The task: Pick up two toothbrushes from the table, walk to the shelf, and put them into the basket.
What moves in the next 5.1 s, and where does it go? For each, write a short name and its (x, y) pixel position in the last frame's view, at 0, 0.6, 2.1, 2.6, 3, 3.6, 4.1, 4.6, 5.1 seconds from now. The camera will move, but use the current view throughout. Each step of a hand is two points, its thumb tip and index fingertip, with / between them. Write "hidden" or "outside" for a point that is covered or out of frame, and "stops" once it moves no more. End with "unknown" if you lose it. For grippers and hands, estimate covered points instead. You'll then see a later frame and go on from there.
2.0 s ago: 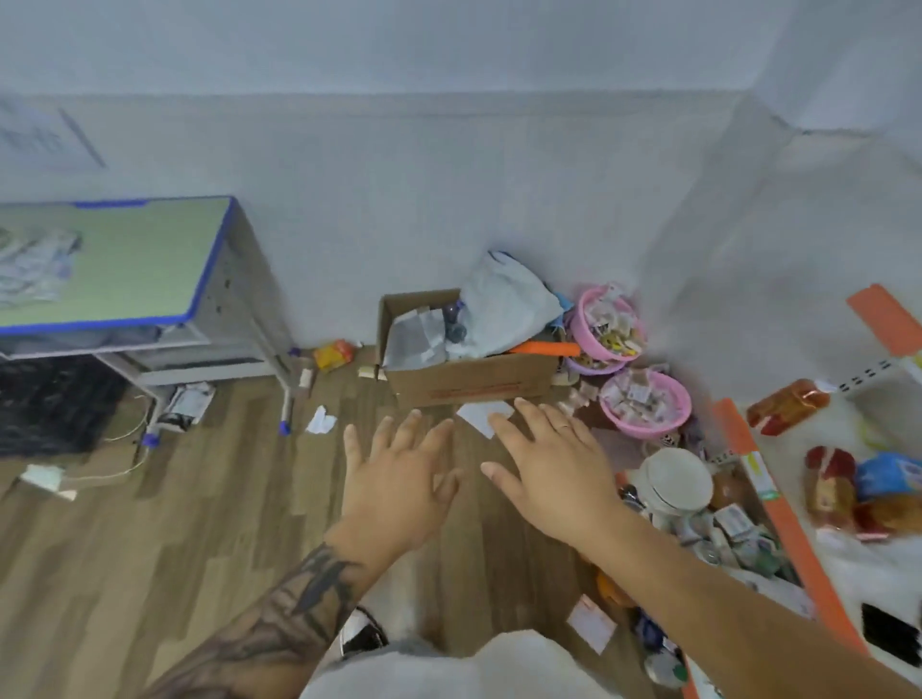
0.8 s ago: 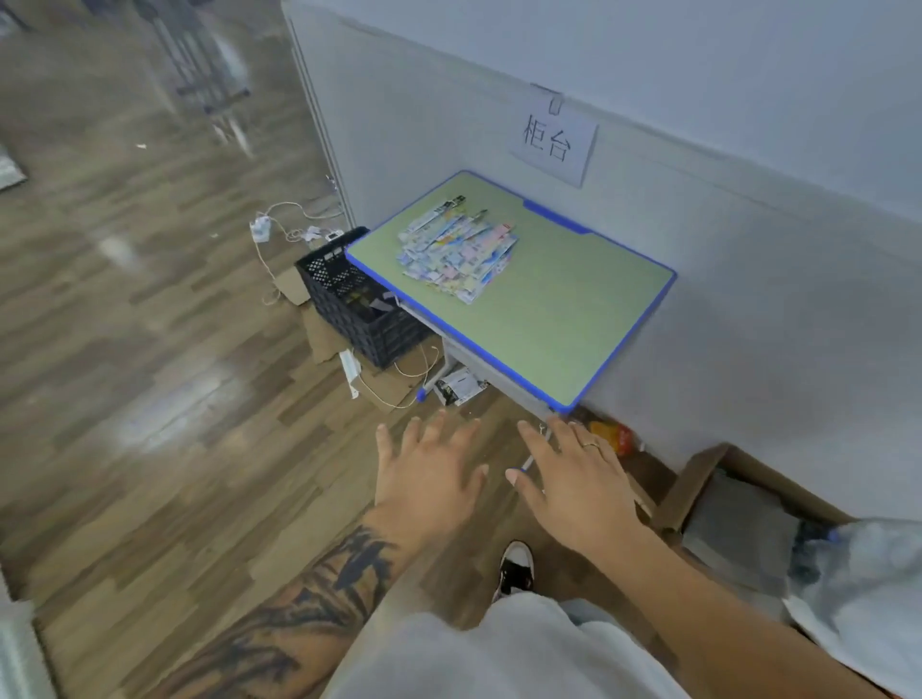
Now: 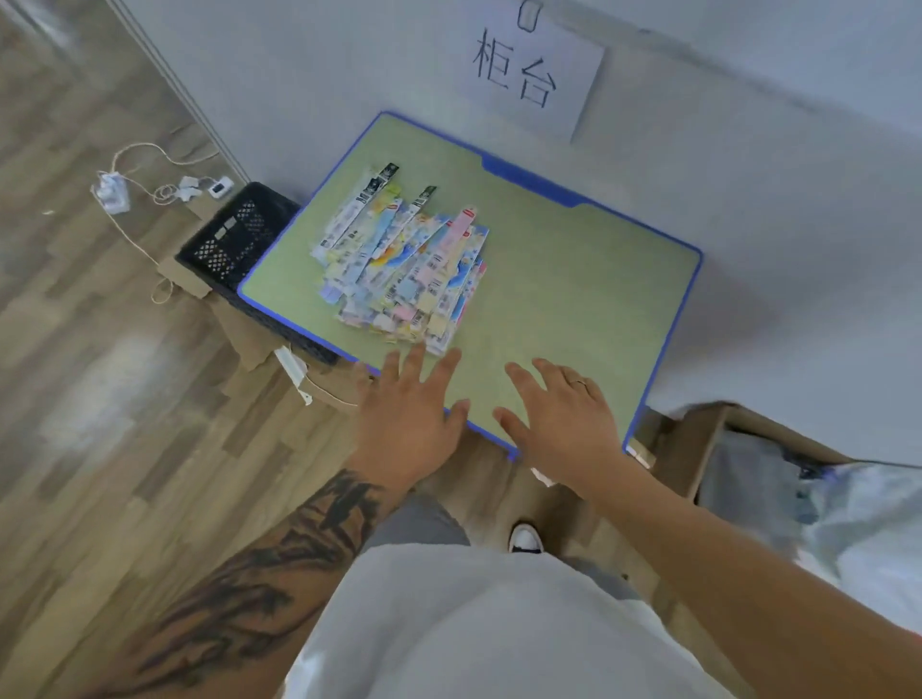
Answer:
blue cartoon toothbrush pack: (467, 262) (440, 243) (389, 225) (412, 249) (493, 351) outside outside hidden hidden
yellow toothbrush pack: hidden hidden (471, 309) (493, 307) (545, 376) outside outside hidden hidden
left hand: (466, 393)/(453, 339) (401, 294)/(411, 255) (411, 275)/(403, 278) (429, 298)/(419, 299) (498, 372)/(490, 379) outside outside unknown
right hand: (500, 409)/(514, 364) (452, 288)/(459, 296) (466, 308)/(478, 313) (488, 328)/(482, 326) (530, 390)/(530, 396) outside outside unknown

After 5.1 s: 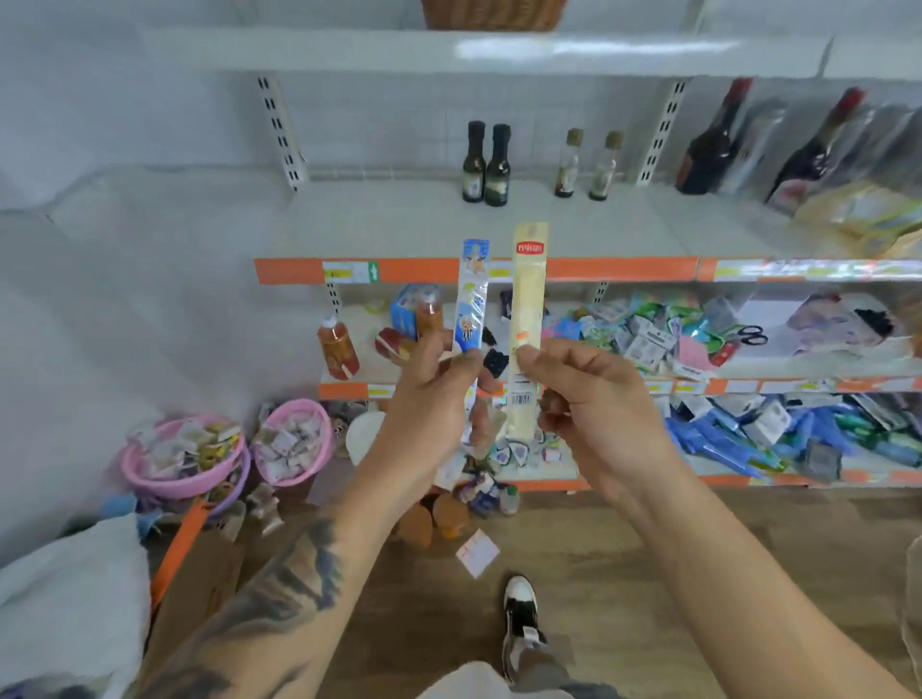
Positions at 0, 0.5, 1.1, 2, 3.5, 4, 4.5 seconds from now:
blue cartoon toothbrush pack: (468, 334) (527, 10) outside outside outside hidden hidden
yellow toothbrush pack: (526, 331) outside outside outside outside hidden hidden
left hand: (472, 350)/(479, 353) (559, 21)/(567, 51) outside outside (420, 70)/(398, 39) (421, 240)/(393, 212) (381, 505)/(334, 490)
right hand: (521, 354)/(524, 376) outside/(567, 12) outside outside outside (447, 233)/(434, 204) (385, 475)/(342, 442)

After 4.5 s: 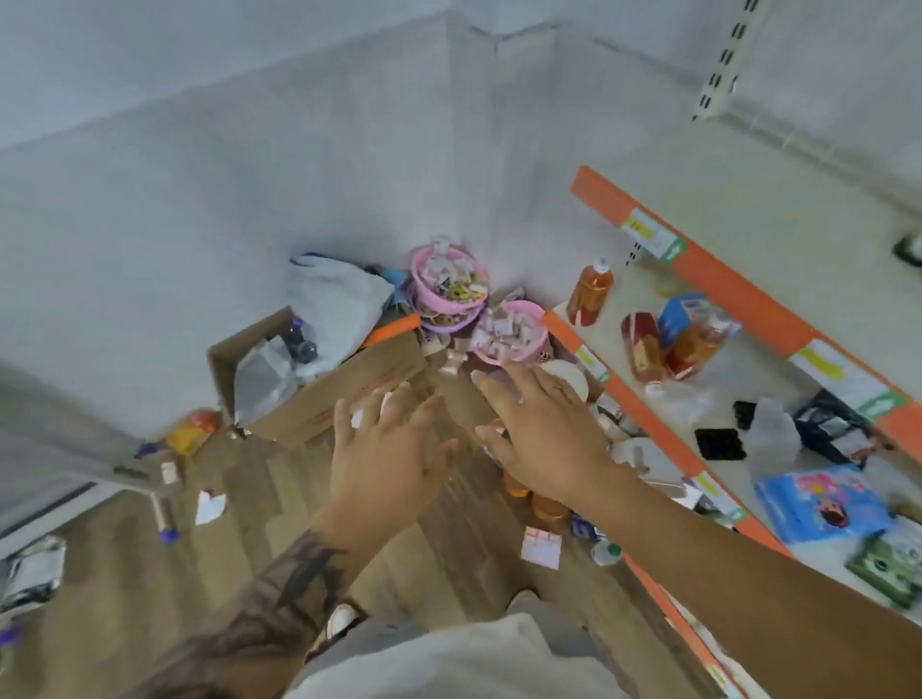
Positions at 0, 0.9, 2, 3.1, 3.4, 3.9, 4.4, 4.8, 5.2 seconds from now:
left hand: (454, 439)/(443, 394) outside outside outside outside outside outside outside outside
right hand: (482, 425)/(481, 369) outside outside outside outside outside outside outside outside

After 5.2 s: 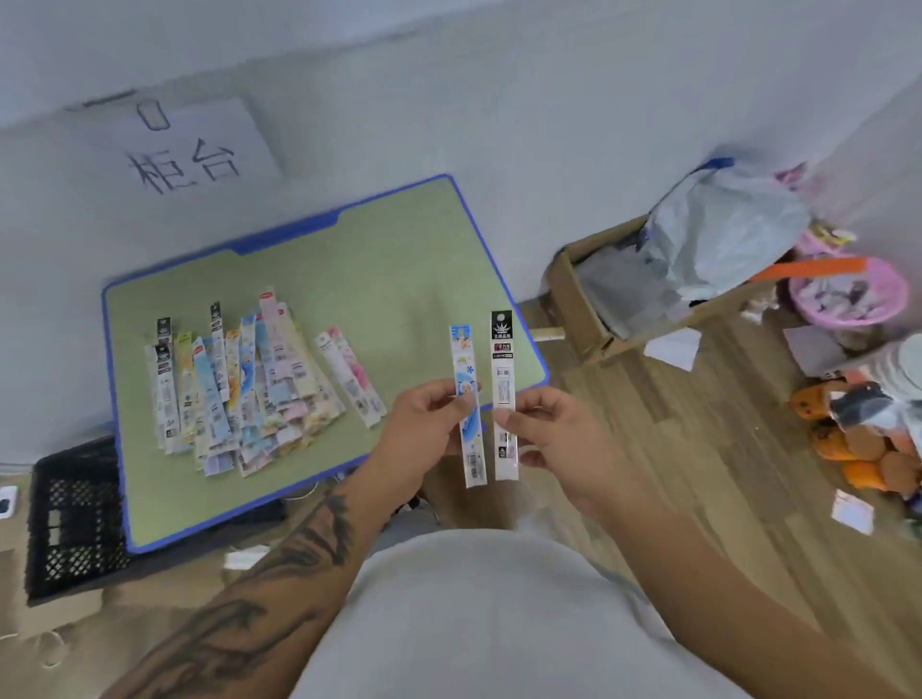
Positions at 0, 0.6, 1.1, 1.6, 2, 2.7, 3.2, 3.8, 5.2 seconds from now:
blue cartoon toothbrush pack: (468, 405) outside outside outside outside hidden hidden hidden hidden
black and white toothbrush pack: (504, 395) outside outside outside outside hidden hidden hidden hidden
left hand: (468, 401)/(480, 391) outside outside outside outside unknown
right hand: (497, 417)/(506, 419) outside outside outside outside unknown

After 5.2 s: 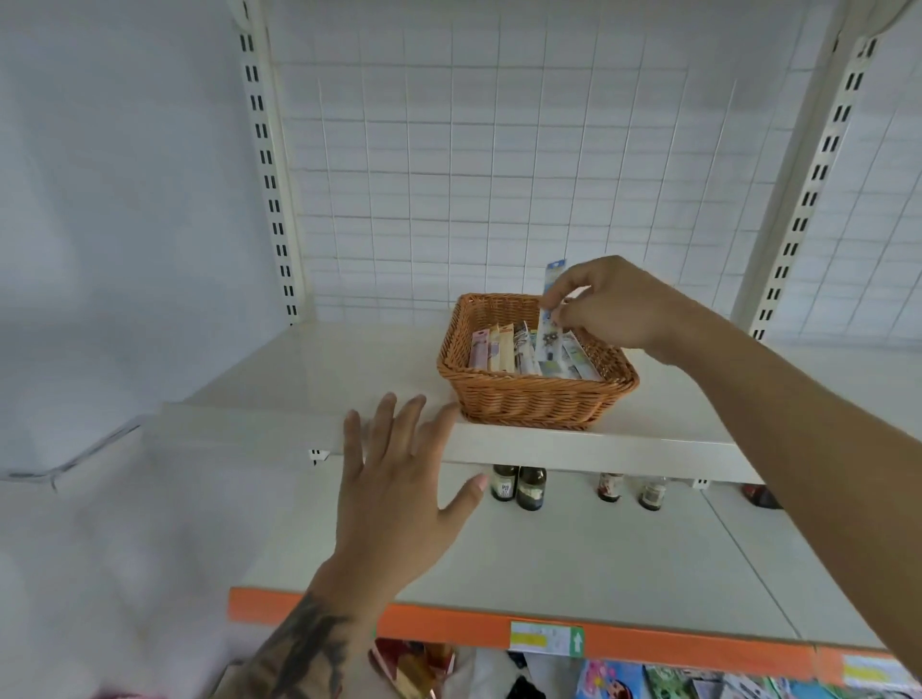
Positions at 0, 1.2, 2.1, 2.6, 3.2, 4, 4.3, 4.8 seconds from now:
left hand: (482, 470)/(450, 413) outside/(372, 666) unknown
right hand: (559, 317)/(542, 315) outside/(467, 655) unknown

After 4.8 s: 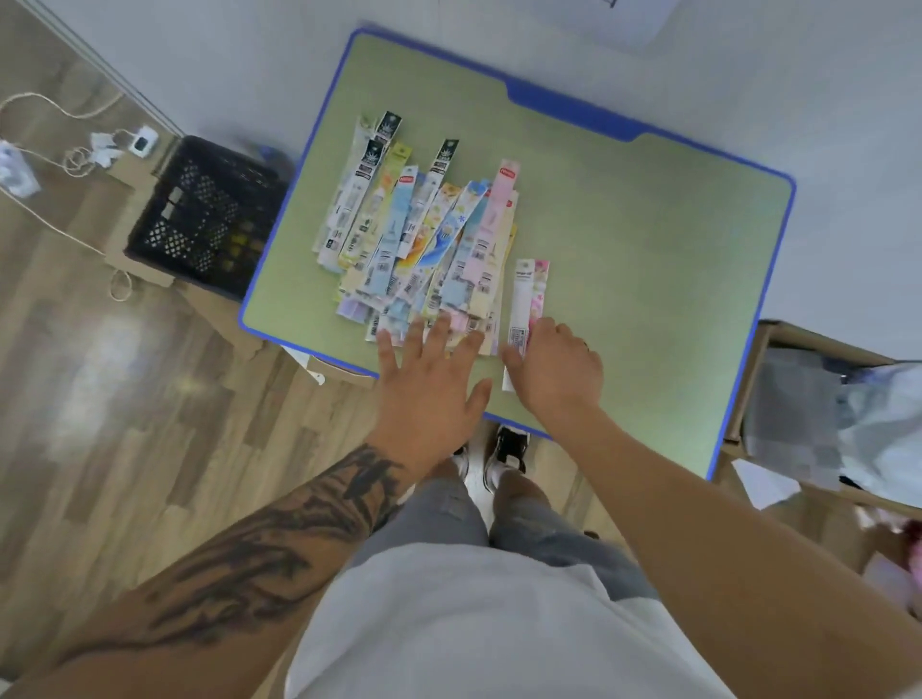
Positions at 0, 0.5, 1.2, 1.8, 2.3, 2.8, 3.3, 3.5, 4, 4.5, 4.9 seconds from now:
white toothbrush pack: (519, 320) (547, 325) (493, 354) (569, 384) outside outside outside outside outside outside hidden
pink floral toothbrush pack: (537, 308) (537, 308) (543, 332) (613, 412) outside outside outside outside outside hidden hidden
left hand: (487, 378)/(473, 329) (503, 366)/(488, 327) (500, 344)/(505, 354) (574, 381)/(583, 389) outside outside outside outside outside outside unknown
right hand: (511, 345)/(539, 342) (543, 348)/(546, 362) (546, 335)/(567, 347) (607, 414)/(619, 436) outside outside outside outside outside outside unknown

